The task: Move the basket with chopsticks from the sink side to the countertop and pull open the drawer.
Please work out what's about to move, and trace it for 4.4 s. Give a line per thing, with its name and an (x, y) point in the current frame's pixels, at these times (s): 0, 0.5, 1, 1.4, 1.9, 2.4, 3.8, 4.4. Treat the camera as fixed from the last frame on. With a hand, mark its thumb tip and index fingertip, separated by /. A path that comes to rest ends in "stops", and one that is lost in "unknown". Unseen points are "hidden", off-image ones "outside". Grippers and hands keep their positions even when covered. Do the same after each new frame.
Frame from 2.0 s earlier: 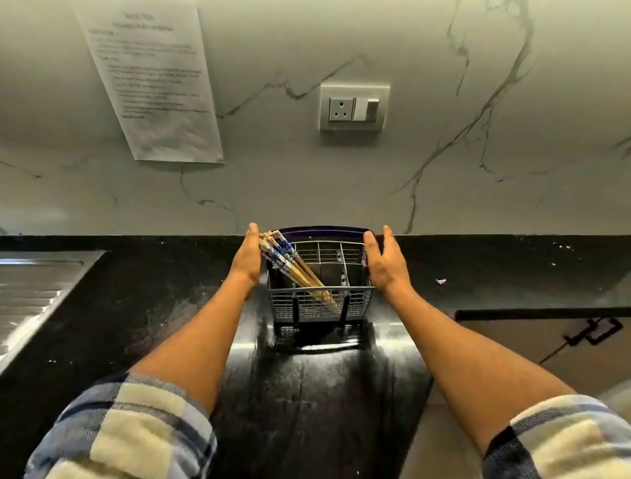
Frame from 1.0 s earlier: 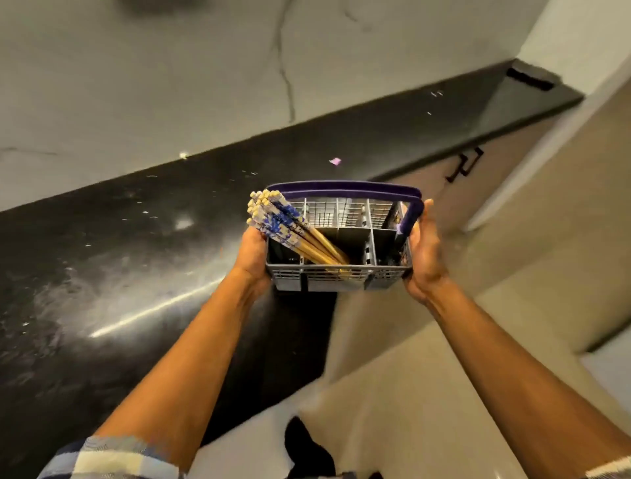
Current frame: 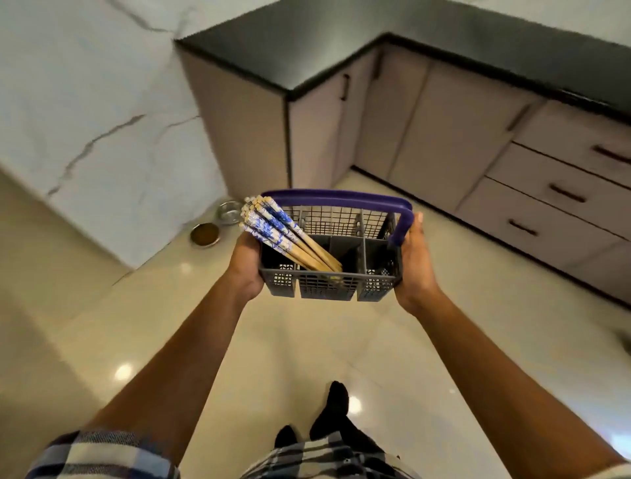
grey cutlery basket with purple handle: (333, 249) (486, 266) (580, 233) (618, 192) outside outside outside outside
left hand: (267, 216)/(294, 224) (442, 211)/(464, 228) (541, 176)/(562, 197) (581, 150)/(598, 164) outside outside outside outside
right hand: (415, 217)/(379, 220) (599, 280)/(554, 269) outside outside outside outside outside outside

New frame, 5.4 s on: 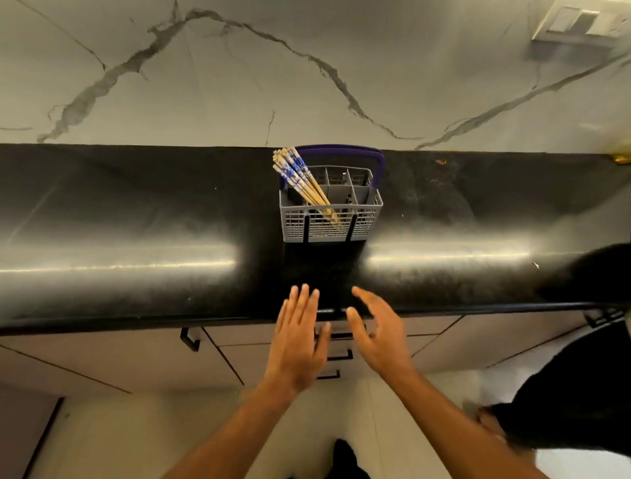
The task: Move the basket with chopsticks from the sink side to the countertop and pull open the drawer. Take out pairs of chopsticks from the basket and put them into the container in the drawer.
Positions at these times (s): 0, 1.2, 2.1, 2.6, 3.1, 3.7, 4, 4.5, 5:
kitchen drawer with black handle: (335, 331) (338, 336) (358, 357) (379, 381) stops
pair of blue-patterned wooden chopsticks: hidden hidden hidden hidden hidden (307, 173) (315, 172) (360, 31) (387, 139)
left hand: (328, 322)/(315, 288) (337, 349)/(327, 345) unknown
right hand: (348, 311)/(352, 290) (347, 348)/(345, 336) unknown

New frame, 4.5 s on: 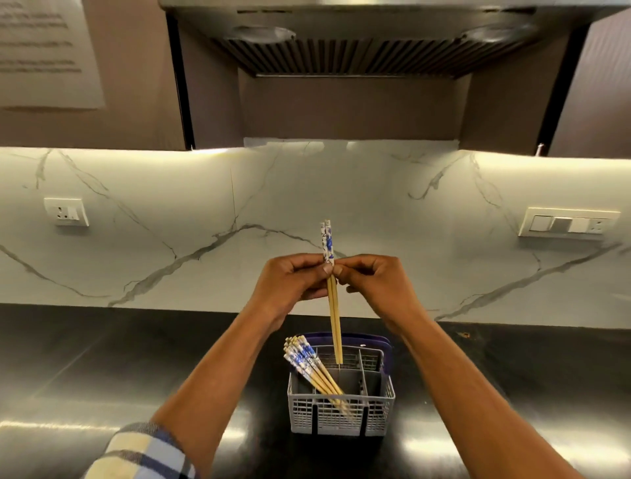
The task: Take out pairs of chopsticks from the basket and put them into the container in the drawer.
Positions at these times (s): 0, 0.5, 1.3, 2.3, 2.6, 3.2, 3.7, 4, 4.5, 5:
pair of blue-patterned wooden chopsticks: (332, 293) (362, 368) outside outside outside outside outside stops
pair of blue-patterned wooden chopsticks: hidden hidden hidden hidden hidden hidden hidden hidden (307, 366) (312, 328)
left hand: (329, 271)/(335, 262) (355, 332)/(358, 326) outside outside outside outside outside (297, 389)/(300, 387) (301, 362)/(301, 364) (298, 303)/(300, 297)
right hand: (337, 270)/(331, 268) (365, 378)/(360, 381) outside outside outside outside outside (319, 382)/(317, 388) (304, 365)/(301, 366) (304, 310)/(300, 300)

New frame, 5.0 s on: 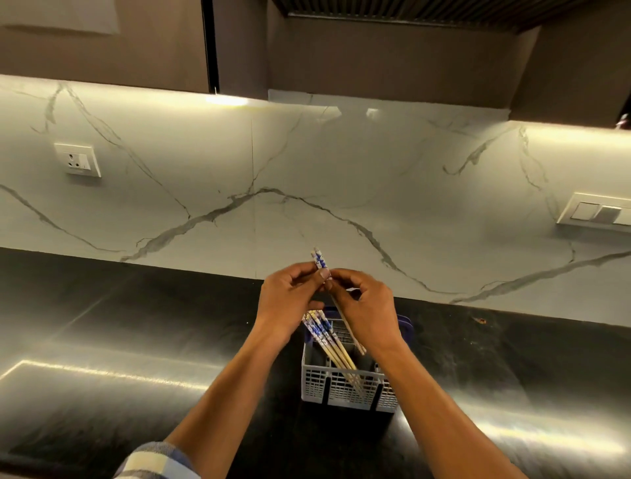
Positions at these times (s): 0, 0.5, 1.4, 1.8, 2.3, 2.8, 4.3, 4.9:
pair of blue-patterned wooden chopsticks: (338, 301) (353, 312) (372, 332) (392, 362) outside outside outside outside
left hand: (325, 274)/(327, 267) (345, 264)/(346, 256) (378, 269)/(381, 265) (396, 302)/(399, 297) outside outside outside outside
right hand: (331, 282)/(327, 271) (349, 280)/(342, 275) (373, 328)/(364, 328) (389, 361)/(382, 361) outside outside outside outside

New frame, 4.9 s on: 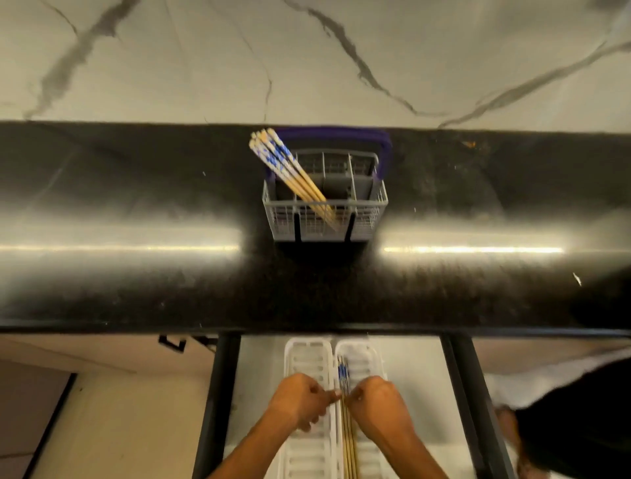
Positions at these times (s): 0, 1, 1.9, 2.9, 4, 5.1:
pair of blue-patterned wooden chopsticks: hidden (289, 169) (264, 107) (372, 165) (361, 410) (354, 414)
left hand: (339, 391)/(328, 405) (276, 160)/(280, 168) (249, 54)/(253, 53) (378, 99)/(380, 101) (342, 407)/(329, 422) (342, 408)/(331, 418)
right hand: (350, 392)/(350, 401) (290, 158)/(293, 156) (273, 116)/(262, 107) (371, 181)/(363, 184) (361, 395)/(362, 406) (360, 396)/(362, 395)

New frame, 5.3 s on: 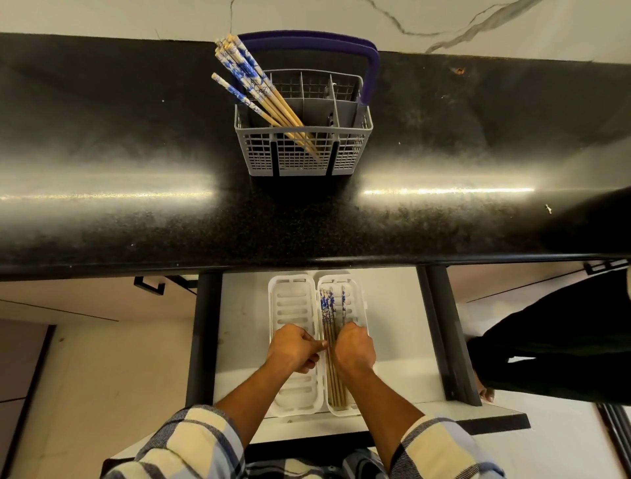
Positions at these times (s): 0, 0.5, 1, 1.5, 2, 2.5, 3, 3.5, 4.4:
pair of blue-patterned wooden chopsticks: hidden hidden hidden hidden hidden hidden hidden (267, 93) outside
left hand: (327, 343)/(317, 351) (328, 342)/(318, 350) (327, 342)/(318, 350) (327, 342)/(319, 351) (327, 342)/(319, 351) (327, 342)/(318, 351) (256, 127)/(259, 131) (256, 91)/(265, 93) outside
right hand: (344, 332)/(345, 331) (342, 335)/(341, 334) (339, 339)/(342, 335) (340, 340)/(342, 336) (340, 339)/(341, 335) (341, 343)/(341, 340) (295, 131)/(295, 134) (272, 97)/(274, 100) outside

